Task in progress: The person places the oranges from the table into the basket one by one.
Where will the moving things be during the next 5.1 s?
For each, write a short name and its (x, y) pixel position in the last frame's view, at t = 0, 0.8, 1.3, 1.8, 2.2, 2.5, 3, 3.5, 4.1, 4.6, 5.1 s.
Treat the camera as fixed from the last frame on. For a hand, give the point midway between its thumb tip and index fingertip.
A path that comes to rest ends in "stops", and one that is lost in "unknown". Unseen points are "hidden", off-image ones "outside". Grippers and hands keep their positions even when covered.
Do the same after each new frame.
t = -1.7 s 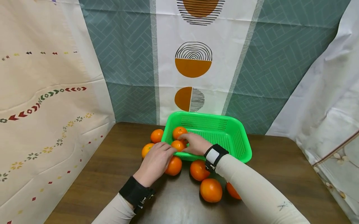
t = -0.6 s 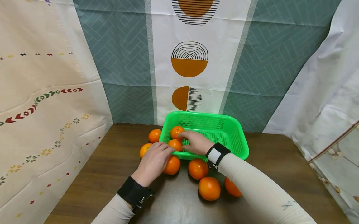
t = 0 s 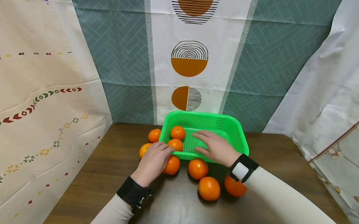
right hand: (193, 143) (220, 152) (229, 161) (232, 173) (231, 182) (230, 184) (230, 186) stops

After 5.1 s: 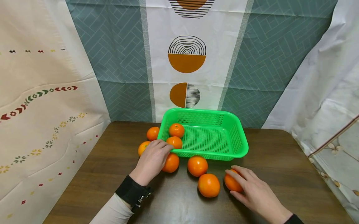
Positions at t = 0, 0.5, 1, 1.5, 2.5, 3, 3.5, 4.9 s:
orange: (235, 180) (237, 179) (238, 175) (234, 163) (221, 145) (214, 138) (208, 134) (197, 129)
right hand: (227, 184) (228, 182) (229, 178) (226, 165) (214, 148) (207, 139) (200, 134) (191, 130)

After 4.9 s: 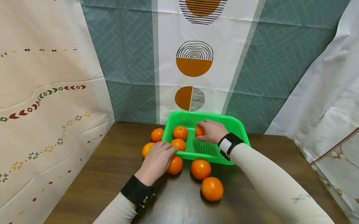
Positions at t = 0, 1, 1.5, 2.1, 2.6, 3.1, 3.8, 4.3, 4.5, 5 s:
orange: (202, 132) (199, 134) stops

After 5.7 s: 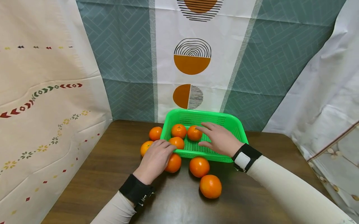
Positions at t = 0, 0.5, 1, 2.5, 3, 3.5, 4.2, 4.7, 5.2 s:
orange: (210, 187) (210, 187) (210, 187) (210, 187) (210, 187) (211, 189) (212, 192) (213, 187) (215, 158)
right hand: (196, 137) (202, 144) (207, 151) (205, 190) (204, 196) (206, 197) (207, 198) (207, 194) (212, 164)

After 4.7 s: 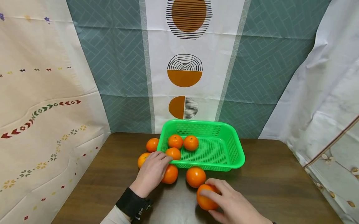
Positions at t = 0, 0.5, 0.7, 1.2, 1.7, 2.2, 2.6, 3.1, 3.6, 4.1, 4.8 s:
orange: (209, 197) (209, 167) (207, 156) (201, 150) (197, 152) (193, 154) (192, 155) (191, 156) stops
right hand: (201, 203) (205, 173) (202, 162) (195, 149) (191, 152) (187, 153) stops

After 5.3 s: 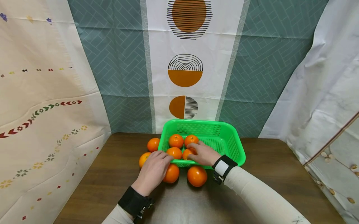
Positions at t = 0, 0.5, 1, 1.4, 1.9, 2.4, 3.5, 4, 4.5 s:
right hand: (186, 152) (184, 152) (186, 153) (188, 154) (190, 161) (191, 174) (187, 185) stops

